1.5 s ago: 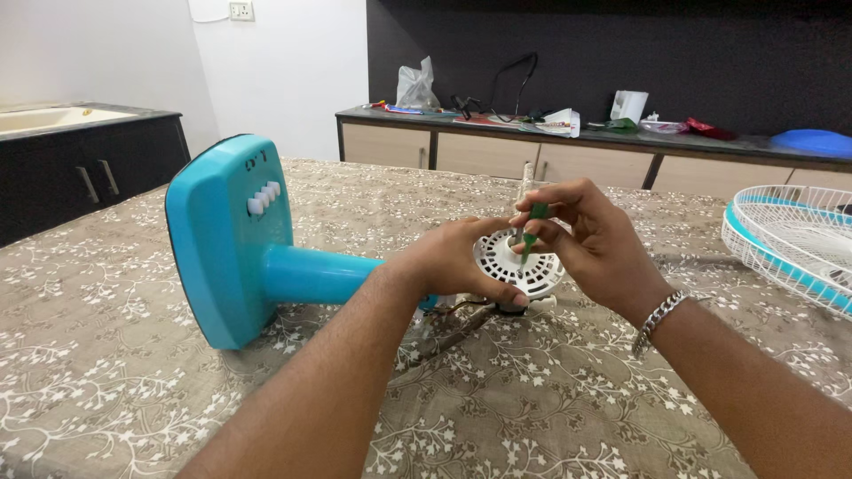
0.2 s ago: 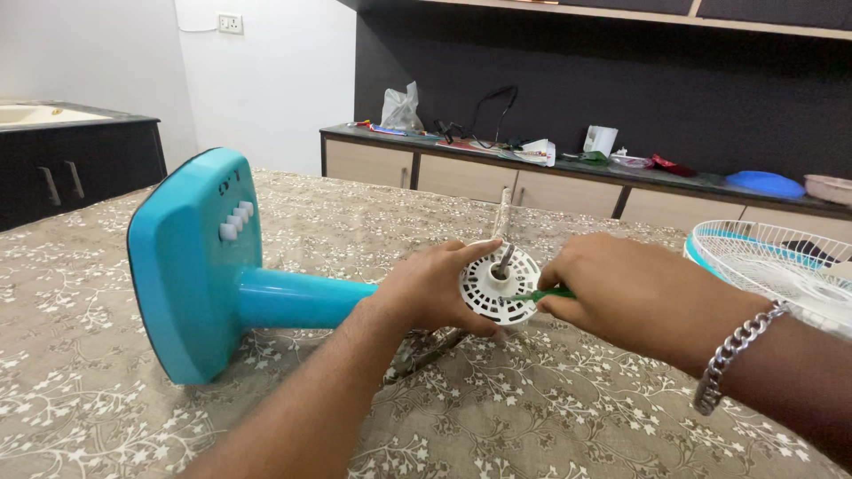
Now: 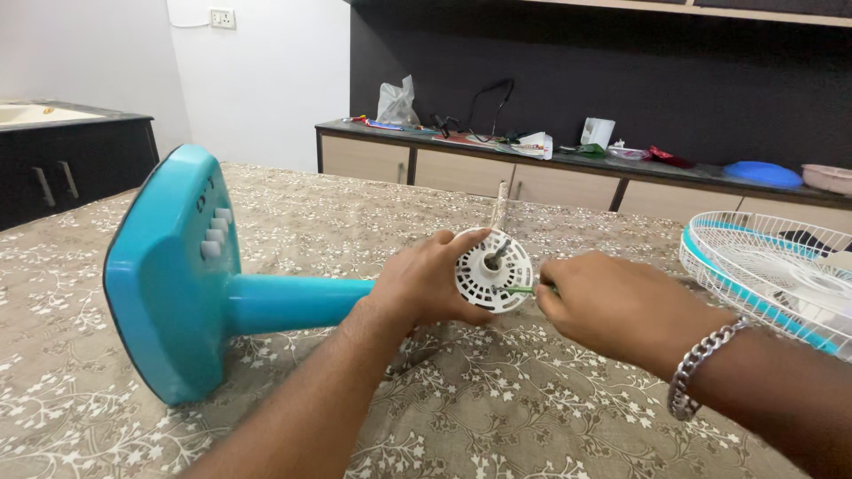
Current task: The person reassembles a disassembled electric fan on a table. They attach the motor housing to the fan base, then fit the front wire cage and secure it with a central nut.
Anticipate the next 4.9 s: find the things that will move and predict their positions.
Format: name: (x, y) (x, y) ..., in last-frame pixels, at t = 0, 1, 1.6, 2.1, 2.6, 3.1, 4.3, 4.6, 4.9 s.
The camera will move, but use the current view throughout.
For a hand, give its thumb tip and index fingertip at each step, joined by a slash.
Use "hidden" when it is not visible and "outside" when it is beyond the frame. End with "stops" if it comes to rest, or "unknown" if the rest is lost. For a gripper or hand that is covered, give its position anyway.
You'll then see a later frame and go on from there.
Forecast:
green screwdriver: (528, 289) (515, 293) (506, 294) (500, 295) (506, 299) hidden hidden hidden (530, 321)
right hand: (542, 290)/(563, 312) (525, 297)/(529, 323) (521, 306)/(545, 322) (508, 303)/(521, 318) (514, 300)/(511, 315) (518, 310)/(535, 324) (512, 305)/(522, 313) (503, 306)/(507, 328) (513, 297)/(515, 308)

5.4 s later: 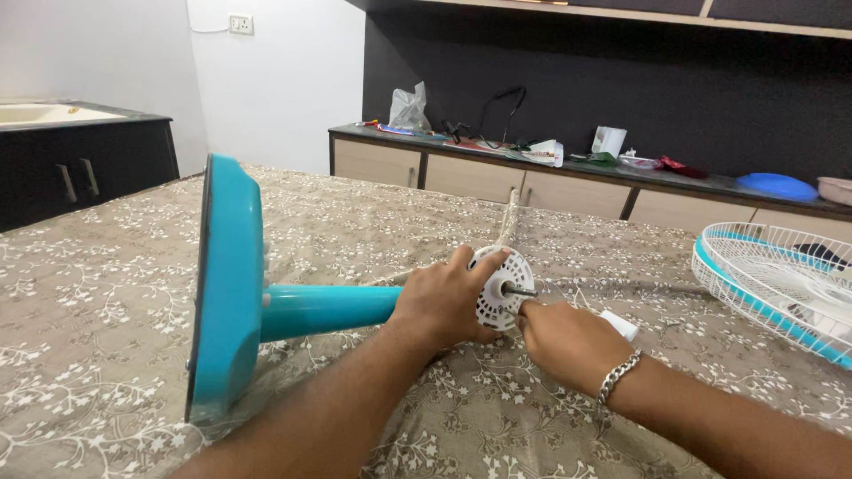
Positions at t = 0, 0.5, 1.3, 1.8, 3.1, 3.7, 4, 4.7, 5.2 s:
teal table fan body with motor: (298, 310) (302, 310) (288, 303) (303, 292) (304, 289) (301, 289) (302, 288) (311, 264) (305, 255)
green screwdriver: hidden hidden hidden (582, 290) (577, 299) (577, 300) (579, 301) (578, 316) (588, 308)
left hand: (495, 346)/(504, 248) (496, 342)/(504, 247) (502, 342)/(498, 230) (502, 352)/(514, 236) (476, 331)/(483, 238) (435, 278)/(416, 248) (352, 284)/(340, 312) (352, 256)/(360, 263) (347, 243)/(357, 260)
right hand: (526, 323)/(534, 331) (510, 316)/(513, 329) (535, 304)/(535, 331) (542, 291)/(564, 297) (538, 300)/(555, 302) (537, 298)/(553, 299) (537, 297)/(547, 294) (532, 318)/(547, 316) (551, 308)/(556, 319)

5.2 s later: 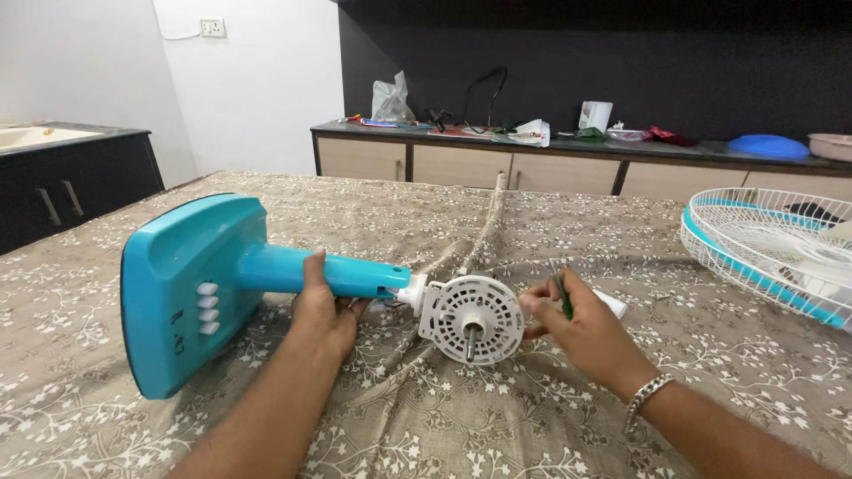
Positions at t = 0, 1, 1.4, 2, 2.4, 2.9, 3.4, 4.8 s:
green screwdriver: (563, 295) (660, 345) stops
white plastic motor housing: hidden hidden hidden hidden hidden (712, 186) (535, 238) (588, 281)
left hand: (319, 252)/(334, 268) (419, 282)/(428, 294) (428, 280)/(446, 292) (429, 281)/(447, 302) (430, 283)/(422, 330) (475, 169)/(459, 198) (518, 196)/(479, 217) (396, 256)/(397, 285)
right hand: (529, 298)/(536, 309) (708, 296)/(747, 274) (744, 260)/(782, 242) (719, 274)/(739, 265) (758, 265)/(780, 262) (777, 213)/(791, 213) (641, 253)/(619, 235) (642, 251)/(597, 250)

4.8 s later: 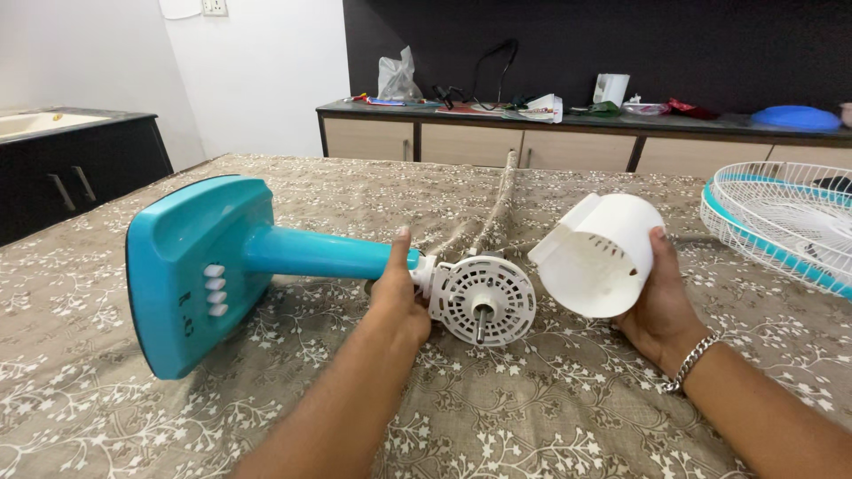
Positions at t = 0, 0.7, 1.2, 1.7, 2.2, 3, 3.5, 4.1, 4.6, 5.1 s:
teal table fan body with motor: (285, 250) (261, 225) (269, 209) (292, 207) (287, 205) (290, 192) (279, 226) (290, 219) (298, 220) (297, 221)
white plastic motor housing: (599, 254) (606, 253) (589, 252) (538, 254) (530, 269) (517, 283) (495, 276) (494, 251) (489, 261) (484, 278)
left hand: (402, 230)/(403, 260) (378, 213)/(392, 228) (368, 198)/(395, 212) (387, 217)/(422, 237) (392, 221)/(411, 239) (405, 219)/(413, 228) (376, 219)/(404, 241) (365, 202)/(404, 224) (372, 213)/(413, 228) (385, 218)/(412, 237)
right hand: (658, 222)/(609, 223) (662, 230)/(618, 227) (638, 231)/(592, 230) (572, 243)/(592, 214) (557, 254)/(579, 228) (538, 269)/(558, 248) (538, 304)/(549, 226) (505, 319)/(531, 185) (510, 328)/(529, 197) (537, 274)/(539, 210)

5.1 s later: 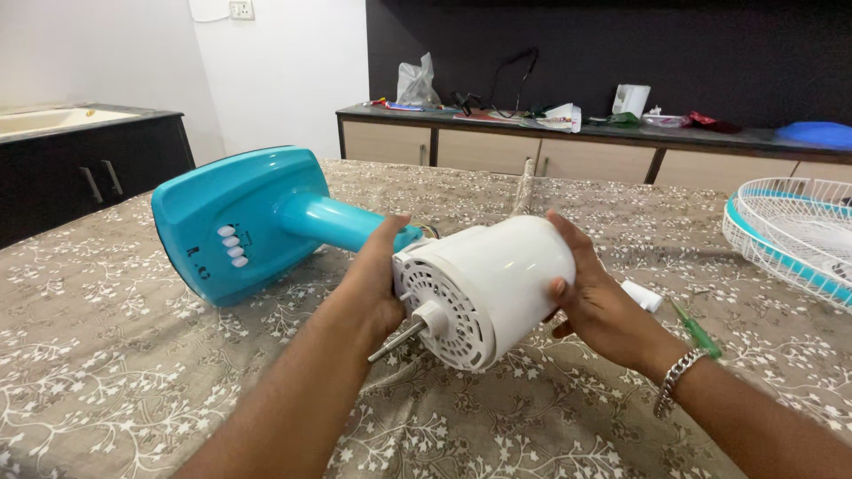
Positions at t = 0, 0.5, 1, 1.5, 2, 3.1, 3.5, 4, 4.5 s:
teal table fan body with motor: (319, 218) (329, 207) (339, 212) (338, 211) (334, 210) (323, 203) (332, 216) (331, 215) (324, 213)
white plastic motor housing: (499, 279) (510, 303) (512, 296) (509, 296) (513, 277) (506, 280) (506, 295) (510, 287) (506, 285)
left hand: (404, 217)/(429, 237) (423, 233)/(439, 258) (451, 267)/(428, 259) (444, 250)/(423, 255) (436, 251)/(429, 258) (455, 253)/(431, 254) (456, 262)/(428, 259) (498, 304)/(408, 257) (493, 300)/(415, 253)
right hand: (553, 276)/(556, 213) (568, 264)/(543, 265) (554, 252)/(549, 233) (555, 251)/(546, 234) (565, 232)/(556, 215) (558, 228)/(546, 218) (560, 247)/(543, 232) (545, 260)/(547, 243) (536, 263)/(543, 237)

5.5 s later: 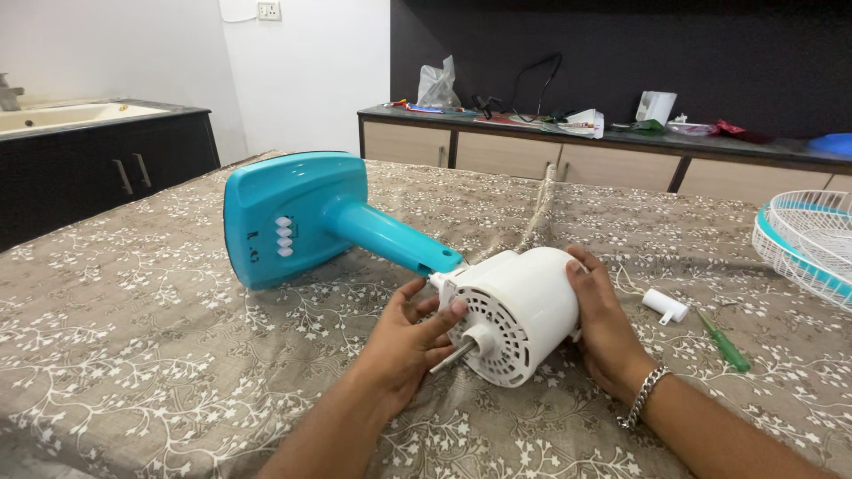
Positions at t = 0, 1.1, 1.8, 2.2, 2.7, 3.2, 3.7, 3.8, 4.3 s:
teal table fan body with motor: (362, 224) (374, 220) (375, 225) (356, 225) (340, 275) (336, 279) (327, 276) stops
white plastic motor housing: (522, 306) (517, 305) (517, 304) (530, 307) (563, 311) (563, 311) (556, 313) stops
left hand: (459, 301)/(418, 284) (453, 236)/(446, 252) (397, 214)/(408, 243) (385, 213)/(396, 237) (387, 258)/(394, 289) (518, 262)/(492, 232) (530, 269)/(521, 224) (531, 271)/(520, 226) (524, 284)/(517, 227)
right hand: (573, 266)/(567, 252) (541, 297)/(558, 248) (493, 300)/(545, 240) (528, 297)/(573, 239) (580, 299)/(604, 233) (623, 258)/(597, 235) (600, 251)/(587, 229) (603, 256)/(590, 234) (601, 263)/(594, 234)

